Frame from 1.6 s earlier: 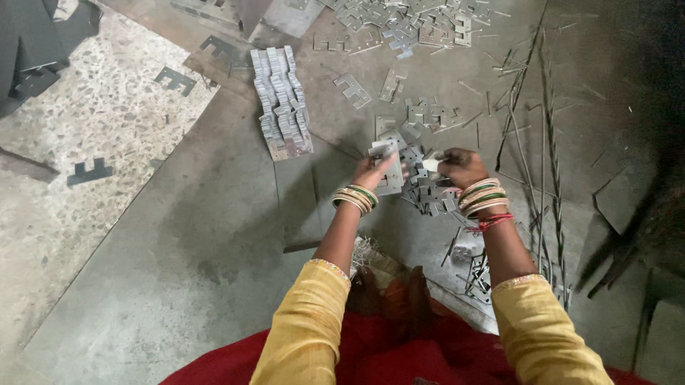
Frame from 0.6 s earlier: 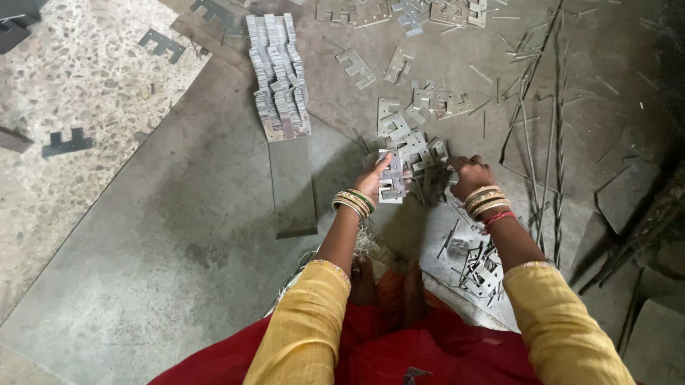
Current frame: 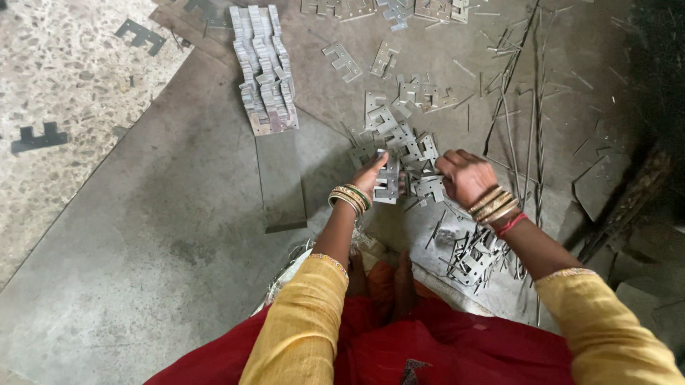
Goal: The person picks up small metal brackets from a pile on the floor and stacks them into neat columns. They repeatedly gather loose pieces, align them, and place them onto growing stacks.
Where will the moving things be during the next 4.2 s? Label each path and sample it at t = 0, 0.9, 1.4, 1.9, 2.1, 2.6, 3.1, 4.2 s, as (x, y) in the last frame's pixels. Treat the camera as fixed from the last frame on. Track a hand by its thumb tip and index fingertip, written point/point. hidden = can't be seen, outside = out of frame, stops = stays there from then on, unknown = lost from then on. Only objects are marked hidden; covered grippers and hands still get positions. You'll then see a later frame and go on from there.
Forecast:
bundle of E-shaped metal plates: (386, 178) (385, 179) (375, 170) (390, 183) (387, 184) (378, 177) (357, 162) (349, 171)
left hand: (385, 153)/(390, 159) (375, 142)/(391, 157) (364, 141)/(388, 154) (378, 144)/(397, 161) (373, 142)/(389, 154) (354, 136)/(375, 146) (319, 128)/(358, 139) (341, 139)/(355, 152)
right hand: (450, 175)/(445, 168) (443, 165)/(442, 150) (448, 159)/(452, 155) (450, 187)/(451, 161) (454, 185)/(454, 162) (426, 169)/(430, 164) (426, 196)/(423, 175) (397, 137)/(404, 123)

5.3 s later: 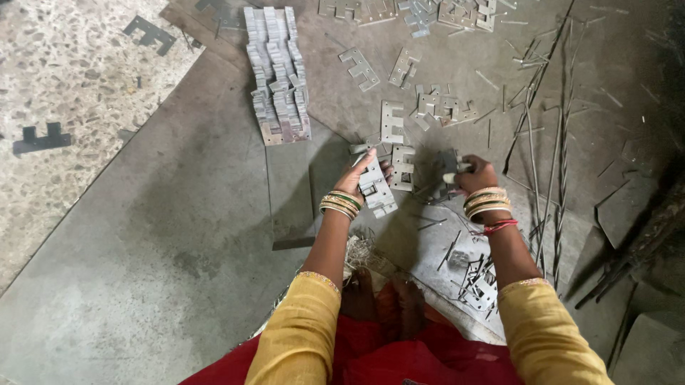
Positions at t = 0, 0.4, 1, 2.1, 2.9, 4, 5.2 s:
bundle of E-shaped metal plates: (375, 184) (376, 185) (373, 181) (362, 177) (364, 186) (366, 186) (341, 173)
bunch of thin metal scrap strips: hidden hidden (430, 215) (430, 215) (430, 215) (430, 215) (449, 215)
left hand: (370, 152)/(374, 157) (380, 154)/(388, 161) (367, 145)/(381, 155) (338, 142)/(363, 152) (348, 148)/(372, 163) (348, 147)/(375, 166) (348, 153)/(347, 151)
right hand: (449, 175)/(459, 160) (448, 169)/(430, 150) (461, 188)/(458, 175) (417, 168)/(416, 152) (397, 147)/(412, 124) (434, 186)/(419, 177) (453, 243)/(428, 230)

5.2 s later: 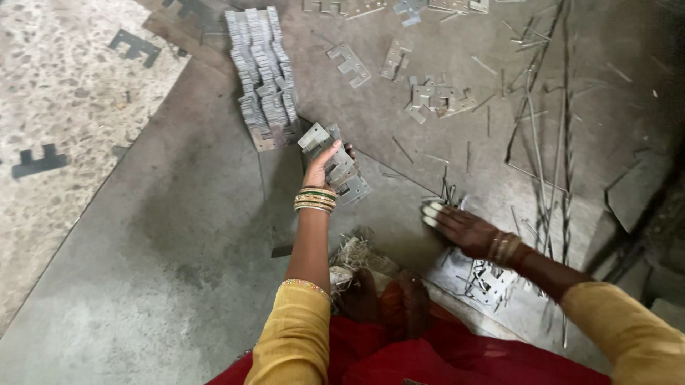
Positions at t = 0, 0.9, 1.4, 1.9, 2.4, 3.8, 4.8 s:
bundle of E-shaped metal plates: (335, 165) (374, 190) (394, 187) (389, 181) (392, 183) (287, 141) (278, 173)
long V-shaped bent metal rod: (547, 180) (547, 180) (547, 180) (547, 180) (547, 180) (557, 202) (539, 95)
left hand: (339, 144)/(340, 141) (374, 166)/(351, 181) (357, 143)/(379, 144) (350, 140)/(372, 140) (365, 146)/(380, 147) (294, 161)/(288, 126) (332, 262)/(336, 212)
right hand: (455, 227)/(429, 215) (395, 204)/(406, 173) (393, 201)/(421, 163) (389, 202)/(418, 163) (396, 204)/(419, 170) (546, 243)/(575, 244) (532, 157)/(546, 154)

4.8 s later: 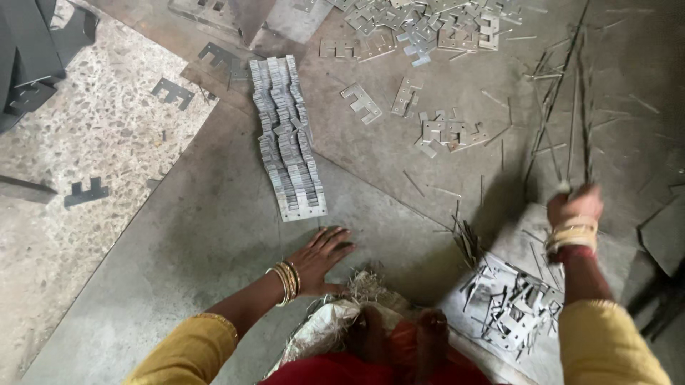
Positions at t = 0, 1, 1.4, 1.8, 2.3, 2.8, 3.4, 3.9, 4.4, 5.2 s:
long V-shaped bent metal rod: (560, 130) outside (447, 34) (504, 31) outside (475, 53) outside outside outside outside
heap of loose E-shaped metal plates: (428, 21) (428, 21) (415, 8) (414, 47) (423, 71) (419, 48) (412, 52) (413, 57) (417, 53) (414, 48)
left hand: (346, 292)/(353, 244) (346, 282)/(348, 262) (340, 281)/(342, 256) (341, 281)/(343, 255) (338, 282)/(341, 268) (336, 283)/(340, 260) (338, 288)/(342, 263) (335, 289)/(340, 263) (336, 288)/(341, 263) (337, 280)/(343, 256)
right hand: (565, 192)/(582, 189) (448, 3)/(455, 2) (460, 107)/(466, 97) (521, 106)/(524, 86) (481, 41)/(492, 43) (497, 143)/(501, 117) (372, 8)/outside (401, 14)/(404, 5) (397, 27)/(402, 24) (379, 37)/(386, 33)

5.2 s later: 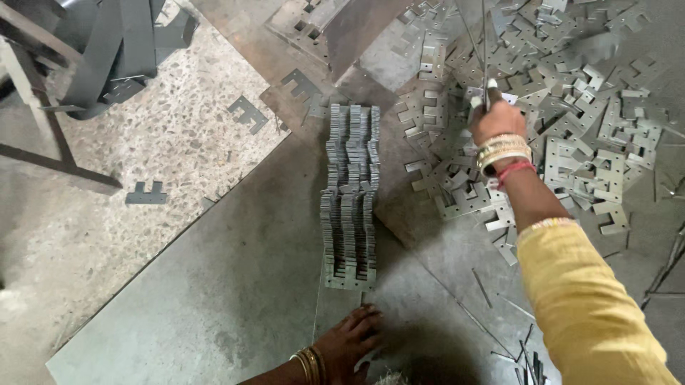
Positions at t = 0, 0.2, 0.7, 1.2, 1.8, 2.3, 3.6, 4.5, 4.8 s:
long V-shaped bent metal rod: (475, 30) (472, 43) (515, 128) (468, 121) (546, 213) (514, 222) (526, 159) outside outside
heap of loose E-shaped metal plates: (524, 134) (525, 136) (533, 140) (522, 144) (539, 177) (543, 197) (595, 184) (568, 203) (571, 204)
left hand: (366, 369)/(380, 341) (364, 369)/(377, 341) (365, 361)/(380, 332) (362, 368)/(376, 338) (368, 356)/(381, 326) (372, 361)/(383, 326) (404, 349)/(391, 299) (416, 349)/(408, 297) (417, 346)/(406, 297)
right hand: (482, 110)/(491, 105) (477, 124)/(489, 125) (570, 238)/(573, 208) (520, 217)/(526, 212) (654, 367)/(649, 350) (604, 336)/(605, 351) (521, 224)/(542, 206) outside (671, 300)/outside

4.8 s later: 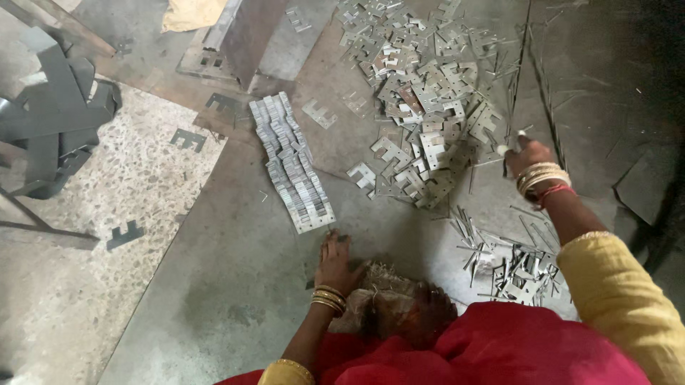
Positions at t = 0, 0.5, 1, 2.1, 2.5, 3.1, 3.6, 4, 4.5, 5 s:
long V-shaped bent metal rod: (512, 83) (477, 169) (390, 144) (530, 166) (490, 213) (487, 109) (517, 187) (544, 166) stops
heap of loose E-shaped metal plates: (428, 118) (414, 146) (423, 133) (425, 153) (417, 166) (416, 161) (418, 167) (410, 157) stops
few E-shaped metal plates: hidden hidden hidden hidden hidden hidden (418, 201) (418, 201) (409, 192) (403, 192)
left hand: (367, 265)/(345, 234) (364, 263)/(342, 237) (362, 264)/(343, 238) (361, 265)/(340, 237) (365, 265)/(344, 238) (366, 264)/(346, 238) (371, 260)/(355, 238) (404, 234)/(404, 221) (425, 205)/(393, 203) (417, 212)/(382, 199)
right hand: (506, 152)/(519, 137) (493, 256)/(507, 234) (412, 192)/(416, 169) (539, 251)/(553, 229) (516, 315)/(526, 293) (493, 181)/(511, 175) (531, 254)/(543, 230) (561, 213)/(569, 192) (460, 207)/(453, 182) (463, 204)/(465, 191)

